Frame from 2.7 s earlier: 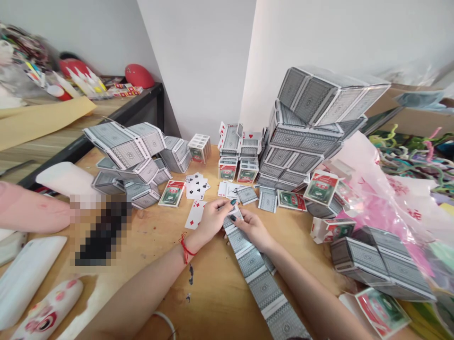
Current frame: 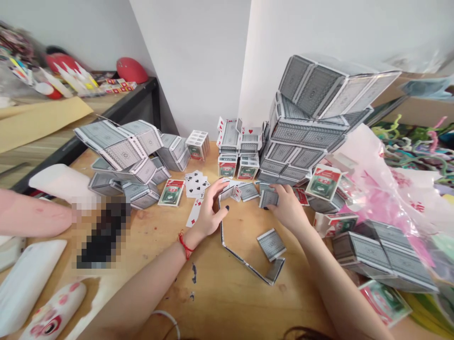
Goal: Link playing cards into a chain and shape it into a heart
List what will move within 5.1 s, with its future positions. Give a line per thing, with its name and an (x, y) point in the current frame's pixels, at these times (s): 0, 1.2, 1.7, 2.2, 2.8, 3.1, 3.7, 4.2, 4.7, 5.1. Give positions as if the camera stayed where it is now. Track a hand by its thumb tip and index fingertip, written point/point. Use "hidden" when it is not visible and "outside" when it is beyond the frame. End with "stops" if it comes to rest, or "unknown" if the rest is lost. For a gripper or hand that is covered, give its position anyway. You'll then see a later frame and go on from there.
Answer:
folded grey-backed playing card: (268, 197) (248, 207) (247, 207) (249, 208) (248, 208) (247, 208) (248, 208) stops
left hand: (226, 209)/(225, 182) (224, 209)/(233, 187) (224, 209)/(234, 189) (224, 209)/(234, 189) (224, 209)/(235, 190) (224, 209)/(235, 191) (224, 209)/(235, 189) (224, 209)/(236, 192) stops
right hand: (270, 205)/(269, 188) (248, 214)/(245, 213) (248, 213)/(246, 213) (248, 214)/(247, 215) (246, 211)/(244, 212) (245, 211)/(243, 208) (246, 210)/(243, 195) (247, 207)/(242, 200) (247, 206)/(244, 198) (246, 205)/(247, 195)

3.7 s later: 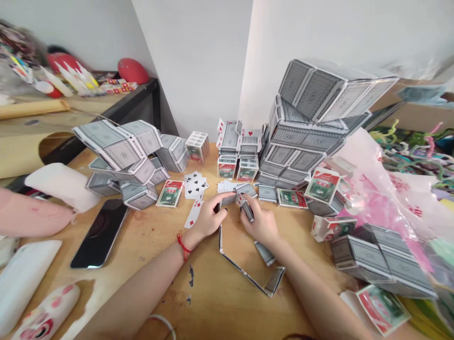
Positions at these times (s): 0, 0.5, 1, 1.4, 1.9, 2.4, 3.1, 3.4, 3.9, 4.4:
chain of linked playing cards: (236, 265) (236, 266) (237, 266) (239, 266) (240, 266) (241, 267) (243, 271) (244, 272) (243, 272) (242, 281)
left hand: (223, 211)/(234, 191) (223, 211)/(235, 193) (223, 210)/(235, 193) (224, 210)/(235, 195) (225, 210)/(236, 199) (224, 210)/(236, 198) (228, 212)/(244, 201) stops

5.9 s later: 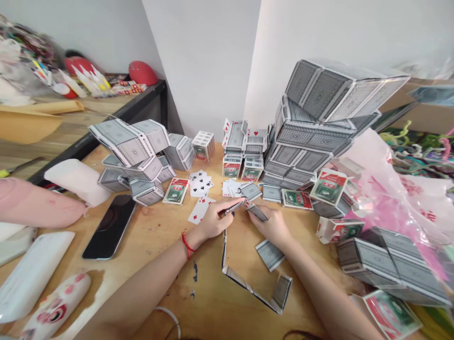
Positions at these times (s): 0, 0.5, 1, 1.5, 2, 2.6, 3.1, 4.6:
folded grey-backed playing card: (257, 212) (256, 210) (256, 209) (253, 207) (254, 207) (252, 206) stops
right hand: (252, 213)/(248, 216) (260, 205)/(252, 220) (258, 203)/(250, 212) (254, 204)/(249, 209) (255, 203)/(248, 204) (254, 203)/(249, 206) (257, 202)/(249, 204) (253, 201)/(246, 206)

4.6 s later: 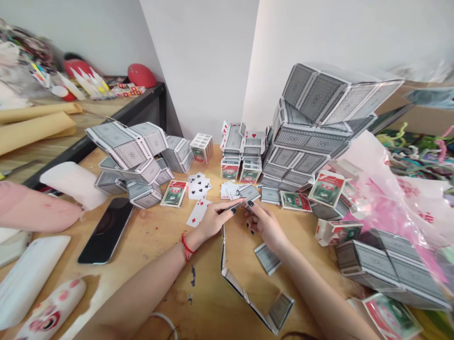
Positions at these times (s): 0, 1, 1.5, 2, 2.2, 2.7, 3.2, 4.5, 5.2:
chain of linked playing cards: (234, 283) (240, 277) (238, 273) (237, 275) (236, 277) (238, 277) (242, 274) (230, 257) (227, 260)
folded grey-backed playing card: (249, 207) (243, 207) (238, 207) (239, 208) (237, 209) (235, 212) (234, 212) (230, 204) (231, 205)
left hand: (232, 213)/(245, 200) (228, 208)/(239, 200) (224, 206)/(236, 198) (227, 208)/(236, 200) (227, 204)/(238, 200) (217, 198)/(234, 201) (217, 200)/(232, 201) (209, 195)/(225, 196) (213, 197)/(226, 197)
right hand: (251, 204)/(244, 209) (249, 205)/(237, 205) (242, 212)/(235, 206) (242, 212)/(234, 207) (241, 214)/(234, 207) (235, 221)/(231, 209) (239, 217)/(231, 211) (275, 222)/(262, 209) (267, 256)/(259, 230)

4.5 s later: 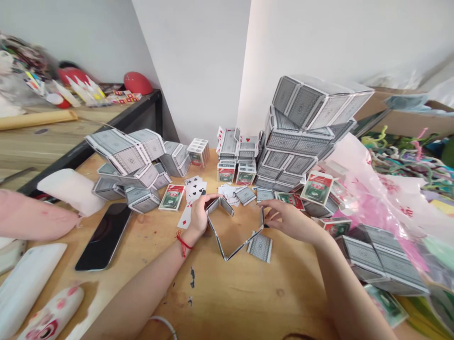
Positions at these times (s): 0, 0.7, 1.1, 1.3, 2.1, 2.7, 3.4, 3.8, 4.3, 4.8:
chain of linked playing cards: (228, 257) (226, 260) (222, 269) (221, 269) (227, 273) (229, 273) (229, 266) (228, 269) (228, 278) (226, 280)
folded joker playing card: (233, 195) (233, 195) (233, 195) (233, 195) (233, 194) (265, 192) (252, 213) (248, 217) stops
folded grey-backed playing card: (260, 247) (260, 255) (271, 258) (275, 258) stops
left hand: (207, 197)/(222, 198) (210, 199)/(223, 199) (210, 198)/(224, 200) (217, 205)/(227, 199) (219, 212)/(231, 202) (218, 214)/(229, 200) (216, 208)/(224, 196) (219, 210)/(229, 197) (223, 216)/(234, 202) (224, 212)/(237, 204)
right hand: (271, 221)/(258, 209) (264, 254)/(255, 230) (276, 253)/(265, 239) (266, 221)/(255, 219) (234, 204)/(232, 188) (258, 192)/(257, 191) (254, 216)/(251, 218) (252, 219)/(251, 223) (247, 217)/(245, 221) (248, 217)/(243, 222)

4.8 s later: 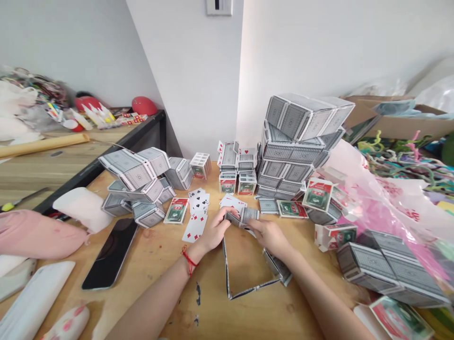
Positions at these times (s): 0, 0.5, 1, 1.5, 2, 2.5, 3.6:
chain of linked playing cards: (233, 294) (233, 295) (232, 299) (234, 301) (235, 301) (237, 301) (245, 301)
right hand: (253, 227)/(247, 232) (250, 224)/(244, 225) (254, 225)/(246, 227) (253, 222)/(246, 227) (252, 222)/(245, 226) (249, 224)/(244, 222) (256, 228)/(244, 222)

